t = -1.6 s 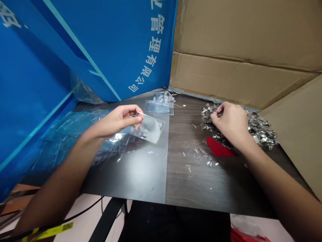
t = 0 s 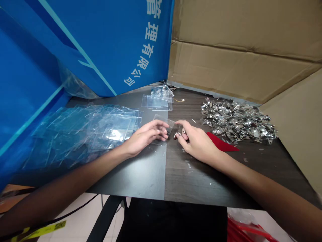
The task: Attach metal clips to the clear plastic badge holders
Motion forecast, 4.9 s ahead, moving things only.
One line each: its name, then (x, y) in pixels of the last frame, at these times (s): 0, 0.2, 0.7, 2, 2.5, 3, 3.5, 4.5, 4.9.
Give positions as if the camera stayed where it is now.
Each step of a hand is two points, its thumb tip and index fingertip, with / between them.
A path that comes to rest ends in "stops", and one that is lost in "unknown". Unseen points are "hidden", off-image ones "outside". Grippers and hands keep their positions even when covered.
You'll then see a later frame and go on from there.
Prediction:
clear plastic badge holder: (164, 132) (164, 132) (164, 129) (170, 141) (171, 142) (171, 142) (166, 141) (161, 138) (162, 138)
small metal clip: (184, 133) (183, 131) (181, 132) (189, 136) (186, 137) (185, 136) (182, 141) (172, 141) (172, 137)
left hand: (162, 132)/(168, 128) (162, 132)/(167, 127) (162, 134)/(168, 128) (174, 162)/(173, 146) (169, 150)/(171, 146) (168, 150)/(169, 145) (167, 148)/(168, 148) (166, 137)/(164, 121) (166, 134)/(164, 125)
right hand: (179, 136)/(174, 126) (177, 132)/(175, 125) (183, 129)/(183, 132) (179, 140)/(184, 146) (175, 144)/(181, 147) (175, 143)/(180, 145) (173, 144)/(176, 148) (172, 141)/(172, 147) (174, 138)/(172, 144)

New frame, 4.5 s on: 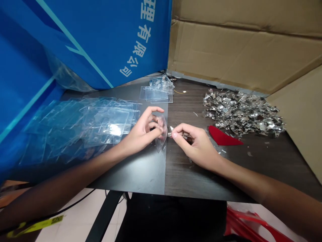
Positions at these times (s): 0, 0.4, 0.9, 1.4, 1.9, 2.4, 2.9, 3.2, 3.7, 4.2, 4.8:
left hand: (165, 131)/(163, 114) (165, 127)/(163, 118) (167, 130)/(163, 118) (165, 130)/(161, 112) (166, 127)/(162, 111) (167, 131)/(167, 115) (170, 135)/(164, 114) (172, 137)/(165, 115) (173, 142)/(165, 116) (173, 145)/(163, 114) (172, 145)/(162, 113)
right hand: (172, 135)/(172, 141) (174, 132)/(172, 139) (168, 136)/(173, 142) (170, 140)/(169, 144) (171, 137)/(167, 142) (172, 137)/(167, 142) (170, 143)/(170, 145) (169, 143)/(169, 145) (171, 140)/(169, 146) (174, 141)/(169, 146) (174, 139)/(169, 144)

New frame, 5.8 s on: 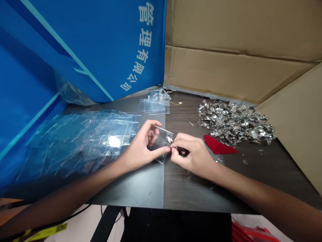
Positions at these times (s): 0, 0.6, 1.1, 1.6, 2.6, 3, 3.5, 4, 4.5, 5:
clear plastic badge holder: (162, 144) (159, 141) (157, 105) stops
clear plastic badge holder: hidden hidden hidden hidden (116, 136) (160, 131) (164, 132) (162, 146) (171, 139) (165, 148)
small metal clip: (172, 147) (169, 141) (167, 110) hidden hidden hidden hidden hidden hidden hidden
small metal clip: (169, 139) (169, 139) (169, 139) (169, 139) (171, 137) (184, 139) (176, 141) hidden hidden hidden
left hand: (170, 150)/(161, 128) (166, 140)/(160, 128) (152, 101)/(148, 99) (145, 100)/(141, 101) (128, 133)/(121, 126) (155, 128)/(144, 121) (163, 143)/(158, 127) (172, 151)/(163, 122) (166, 150)/(165, 152) (168, 153)/(160, 139)
right hand: (173, 150)/(172, 156) (170, 145)/(170, 153) (183, 127)/(178, 125) (177, 131)/(174, 129) (172, 139)/(172, 142) (175, 138)/(178, 141) (174, 141)/(168, 144) (169, 146)/(172, 157) (180, 139)/(177, 144) (173, 147)/(168, 148)

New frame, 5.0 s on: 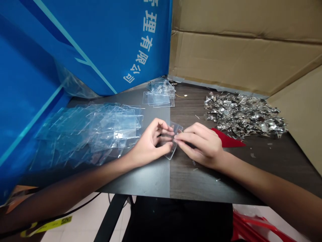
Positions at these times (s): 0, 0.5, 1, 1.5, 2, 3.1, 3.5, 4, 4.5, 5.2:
clear plastic badge holder: (171, 141) (158, 131) (159, 135) (161, 139) (156, 138) (162, 138) (165, 137) (168, 140) (167, 140) (163, 140)
small metal clip: hidden (181, 125) (182, 130) (184, 129) (175, 139) (180, 134) (179, 136) (177, 138) (176, 140) (181, 145)
left hand: (174, 145)/(166, 131) (163, 129)/(163, 114) (166, 138)/(166, 125) (160, 137)/(160, 124) (161, 134)/(162, 122) (164, 134)/(160, 123) (167, 134)/(158, 126) (171, 136)/(159, 130) (169, 136)/(158, 130) (164, 135)/(157, 130)
right hand: (179, 140)/(174, 140) (181, 133)/(173, 129) (178, 133)/(177, 129) (178, 134)/(178, 133) (175, 133)/(179, 132) (176, 136)/(174, 134) (176, 132)/(181, 142) (175, 132)/(178, 144) (174, 136)/(176, 146) (169, 144)/(175, 156)

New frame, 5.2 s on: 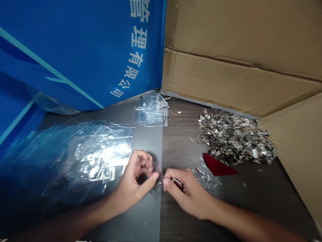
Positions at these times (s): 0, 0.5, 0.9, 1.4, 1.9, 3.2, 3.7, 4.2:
clear plastic badge holder: (155, 176) (153, 167) (159, 132) (161, 137) (161, 138) (163, 140) (161, 136) (154, 115)
small metal clip: (175, 182) (175, 172) (178, 139) (176, 140) (178, 137) (180, 142) (168, 136) hidden
left hand: (156, 171)/(148, 164) (156, 162)/(147, 153) (162, 132)/(161, 117) (167, 136)/(163, 119) (168, 137)/(164, 121) (169, 140)/(166, 125) (158, 129)/(161, 121) (144, 114)/(140, 100)
right hand: (162, 182)/(168, 196) (164, 172)/(167, 183) (168, 135)/(170, 145) (168, 140)/(170, 147) (172, 139)/(173, 143) (172, 142)/(176, 147) (173, 136)/(173, 133) (174, 137)/(174, 128)

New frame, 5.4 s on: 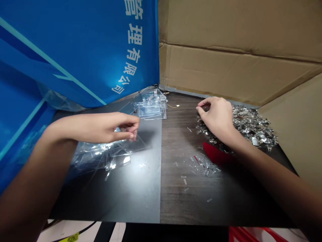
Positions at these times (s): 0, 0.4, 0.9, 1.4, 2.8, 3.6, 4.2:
clear plastic badge holder: (132, 141) (170, 134) (170, 124) (168, 130) (155, 136) (158, 136) (162, 133)
small metal clip: hidden (207, 109) (187, 127) hidden (184, 130) (180, 132) (174, 134)
left hand: (139, 141)/(126, 137) (173, 124)/(162, 128) (168, 128)/(153, 137) (166, 129)/(162, 116) (161, 124)/(158, 114) (161, 126)/(156, 115) (164, 128)/(157, 117)
right hand: (198, 108)/(197, 109) (198, 109)/(198, 106) (178, 125)/(176, 128) (179, 134)/(172, 137) (173, 131)/(177, 131) (173, 133)/(173, 135) (172, 136)/(170, 138)

